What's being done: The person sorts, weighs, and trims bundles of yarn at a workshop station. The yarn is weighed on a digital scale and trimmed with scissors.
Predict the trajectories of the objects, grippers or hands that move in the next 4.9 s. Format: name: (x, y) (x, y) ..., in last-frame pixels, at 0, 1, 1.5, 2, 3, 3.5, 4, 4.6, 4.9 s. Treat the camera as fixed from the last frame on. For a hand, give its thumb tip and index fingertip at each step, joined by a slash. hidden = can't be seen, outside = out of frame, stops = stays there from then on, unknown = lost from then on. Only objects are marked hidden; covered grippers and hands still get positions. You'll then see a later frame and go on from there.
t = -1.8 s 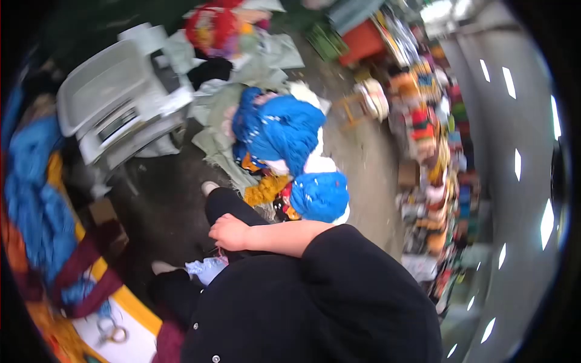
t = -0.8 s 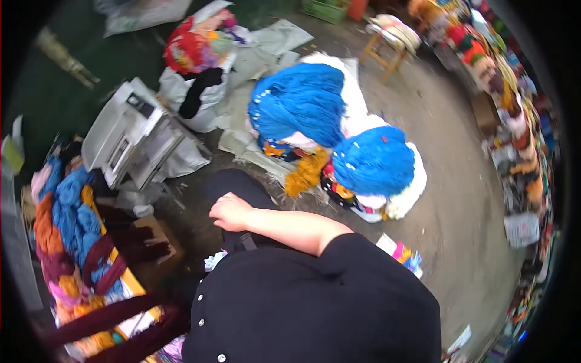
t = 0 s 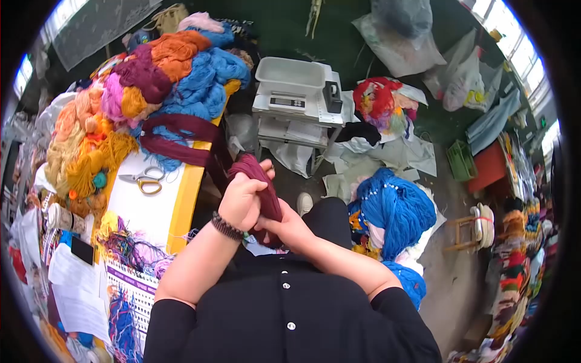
maroon cut yarn bundle: (256, 181) (274, 161) (276, 192) (236, 163) (237, 170) (242, 167) (247, 165) (291, 157) (328, 169)
left hand: (262, 183)/(261, 162) (251, 172)/(270, 170) (248, 173)/(279, 181) (244, 162)/(258, 152) (254, 169)/(261, 163) (247, 169)/(258, 164) (249, 167)/(257, 168) (125, 154)/(127, 153) (100, 154)/(101, 154)
right hand: (260, 219)/(263, 203) (272, 149)/(265, 152) (271, 176)/(264, 178) (271, 193)/(265, 178) (253, 179)/(250, 179) (253, 172)/(246, 173) (269, 163)/(263, 164) (441, 146)/(437, 148) (473, 165)/(471, 164)

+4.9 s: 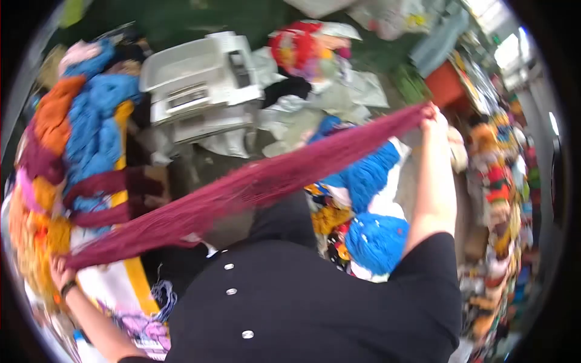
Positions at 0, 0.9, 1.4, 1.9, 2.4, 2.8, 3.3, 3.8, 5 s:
maroon cut yarn bundle: (241, 192) (140, 216) (158, 225) (153, 216) (149, 208) (146, 208) (151, 225) (151, 229) (149, 221)
maroon cut yarn bundle: hidden (418, 110) (203, 10) (181, 47) (171, 67) (179, 70) stops
left hand: (51, 253)/(51, 254) (76, 201)/(82, 198) (142, 213)/(149, 213) unknown
right hand: (433, 103)/(431, 102) (482, 38)/(474, 33) unknown

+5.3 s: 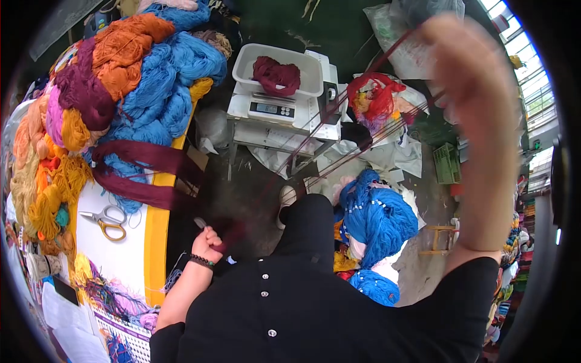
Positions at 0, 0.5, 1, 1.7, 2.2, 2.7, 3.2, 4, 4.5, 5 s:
maroon cut yarn bundle: (225, 240) (224, 232) (224, 225) (221, 228) (227, 227) (226, 227) (225, 227) (219, 249) (202, 252) (229, 293)
maroon cut yarn bundle: (276, 75) (276, 75) (276, 75) (276, 75) (276, 75) (276, 75) (276, 75) (370, 39) (237, 240) (251, 265)
small white paper label: hidden hidden hidden hidden hidden hidden (302, 98) (269, 155) (227, 236) (274, 246)

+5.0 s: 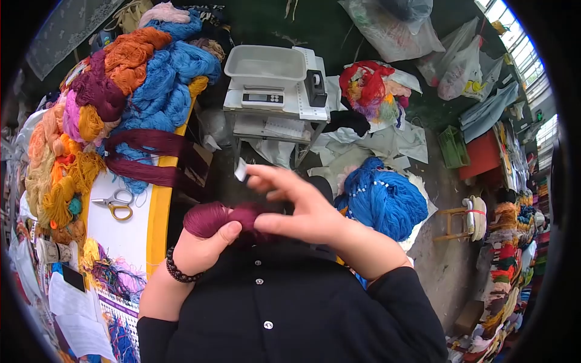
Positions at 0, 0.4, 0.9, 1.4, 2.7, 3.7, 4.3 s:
maroon cut yarn bundle: (202, 221) (205, 216) (207, 216) (201, 219) (200, 218) (210, 211) (216, 187)
maroon cut yarn bundle: (236, 218) (232, 211) (238, 226) (238, 234) (237, 227) (242, 214) (249, 200)
small white paper label: (241, 170) (247, 206) (249, 230) (246, 245) (247, 220) (251, 208) (245, 191)
left hand: (242, 227)/(246, 227) (241, 217)/(243, 224) (241, 226)/(240, 235) (236, 221)/(241, 227) (232, 213)/(241, 214) (245, 215)/(242, 213) (240, 192)/(238, 195)
right hand: (264, 219)/(253, 174) (255, 222)/(251, 201) (250, 240)/(254, 229) (261, 231)/(250, 215) (249, 223)/(246, 213) (252, 211)/(249, 205) (323, 96)/(325, 97)

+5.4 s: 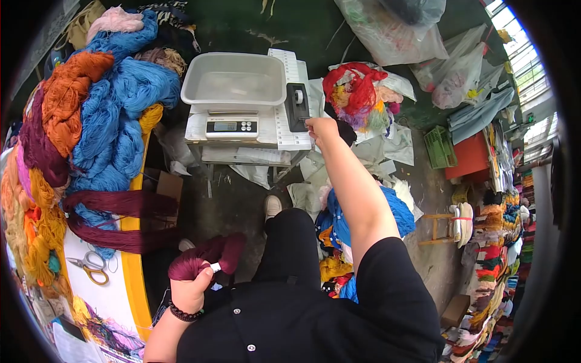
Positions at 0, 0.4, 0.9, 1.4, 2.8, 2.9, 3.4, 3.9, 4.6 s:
maroon cut yarn bundle: (185, 267) (183, 268) (165, 274) (168, 289) (184, 296) (186, 294) (192, 191) (223, 6) (222, 86)
maroon cut yarn bundle: (221, 254) (219, 258) (209, 243) (202, 248) (251, 252) (295, 248) stops
small white paper label: (215, 268) (213, 264) (202, 254) (208, 261) hidden hidden (294, 261) stops
left hand: (210, 270)/(209, 273) (208, 270)/(207, 272) (189, 276)/(190, 278) (193, 294)/(194, 297) (158, 308)/(200, 291) (182, 329)/(202, 292) (167, 300)/(177, 288) (176, 287)/(182, 282) (172, 286)/(178, 279)
right hand: (305, 121)/(307, 121) (304, 122)/(307, 123) (225, 233)/(220, 230) (206, 294)/(197, 279) (279, 296)/(275, 271) (210, 333)/(191, 300) (84, 218)/(87, 180) unknown

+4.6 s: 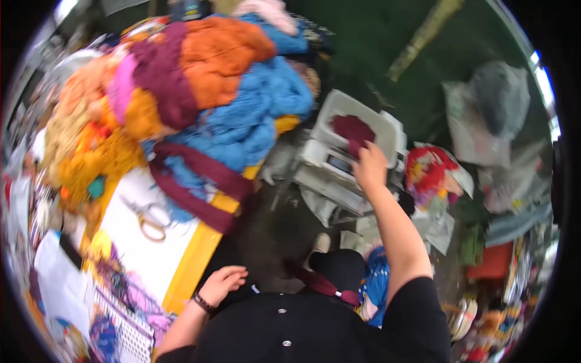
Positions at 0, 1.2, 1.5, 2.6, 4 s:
long maroon yarn hank: (200, 183) (282, 293) (346, 297) hidden hidden
left hand: (237, 275)/(243, 271) (297, 325)/(291, 315) (303, 349)/(310, 312) (157, 328)/(153, 316) unknown
right hand: (356, 163)/(361, 152) (296, 328)/(299, 289) (401, 299)/(404, 285) (307, 296)/(307, 285) (318, 301)/(318, 291)

